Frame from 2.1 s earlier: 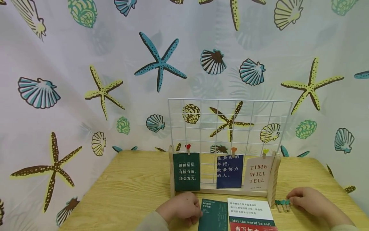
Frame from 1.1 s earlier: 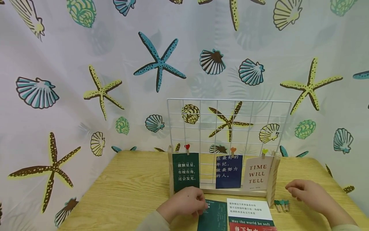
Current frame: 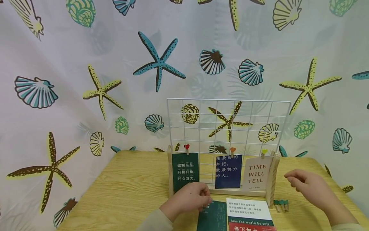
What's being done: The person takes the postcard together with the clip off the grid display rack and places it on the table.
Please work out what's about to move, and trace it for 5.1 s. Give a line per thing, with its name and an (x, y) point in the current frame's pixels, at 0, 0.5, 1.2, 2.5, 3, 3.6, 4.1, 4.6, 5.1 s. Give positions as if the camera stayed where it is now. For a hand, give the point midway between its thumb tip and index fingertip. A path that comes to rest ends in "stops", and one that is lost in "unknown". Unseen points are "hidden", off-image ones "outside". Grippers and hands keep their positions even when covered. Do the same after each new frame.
left hand: (198, 191) (202, 188) (208, 183) (225, 175) (229, 170) (231, 168) stops
right hand: (265, 170) (264, 165) (261, 155) (251, 147) (247, 146) stops

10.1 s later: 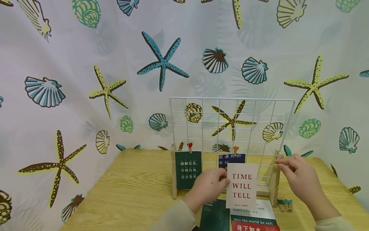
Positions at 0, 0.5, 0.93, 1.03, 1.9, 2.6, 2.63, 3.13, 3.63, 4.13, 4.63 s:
pale pink TIME WILL TELL postcard: (242, 186) (227, 187) (216, 188) (214, 188) (189, 195) (186, 206) (186, 206) (185, 212) (186, 217) stops
wooden clip with yellow heart: (276, 167) (278, 171) (280, 174) (281, 175) (290, 185) (296, 198) (296, 199) (297, 203) (296, 204) stops
left hand: (215, 174) (201, 176) (193, 176) (191, 176) (168, 183) (166, 191) (166, 192) (165, 196) (165, 202) stops
right hand: (258, 158) (260, 160) (262, 163) (263, 164) (270, 174) (274, 186) (275, 187) (275, 190) unknown

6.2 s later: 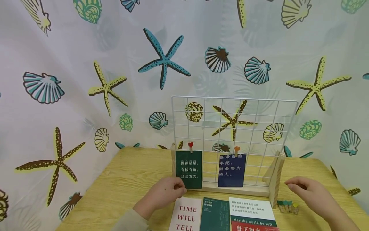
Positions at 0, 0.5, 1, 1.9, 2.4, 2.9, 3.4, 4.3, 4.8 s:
left hand: (177, 183) (181, 178) (187, 176) (191, 173) (195, 172) (199, 171) (204, 170) (207, 167) (208, 165)
right hand: (265, 176) (258, 170) (250, 164) (243, 160) (237, 157) (233, 154) (230, 151) (224, 145) (223, 144)

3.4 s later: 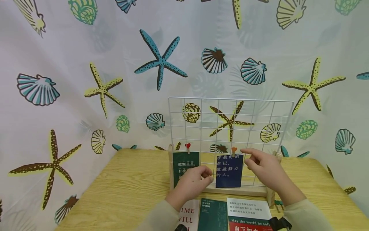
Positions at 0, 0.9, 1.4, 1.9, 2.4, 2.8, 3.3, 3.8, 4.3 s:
right hand: (227, 151) (221, 145) (220, 144) stops

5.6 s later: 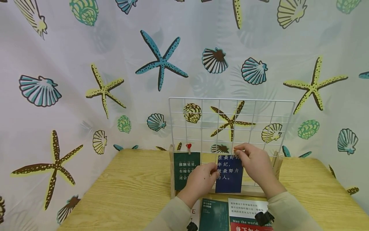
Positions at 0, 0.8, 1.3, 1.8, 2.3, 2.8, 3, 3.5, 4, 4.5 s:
dark blue postcard with Chinese text: (229, 174) (228, 176) (224, 178) (220, 178) (211, 177) (203, 174) (200, 174) (190, 172) (180, 168) (172, 166)
wooden clip with orange heart: (235, 152) (239, 152) (241, 154) (242, 156) (247, 159) (253, 160) (256, 161) (264, 165) (270, 169) (277, 172)
left hand: (206, 167) (203, 169) (200, 171) (195, 171) (189, 169) (181, 167) (179, 166) (169, 165) (160, 162) (153, 160)
right hand: (220, 146) (223, 145) (226, 146) (226, 149) (231, 151) (236, 153) (238, 153) (246, 156) (252, 159) (257, 161)

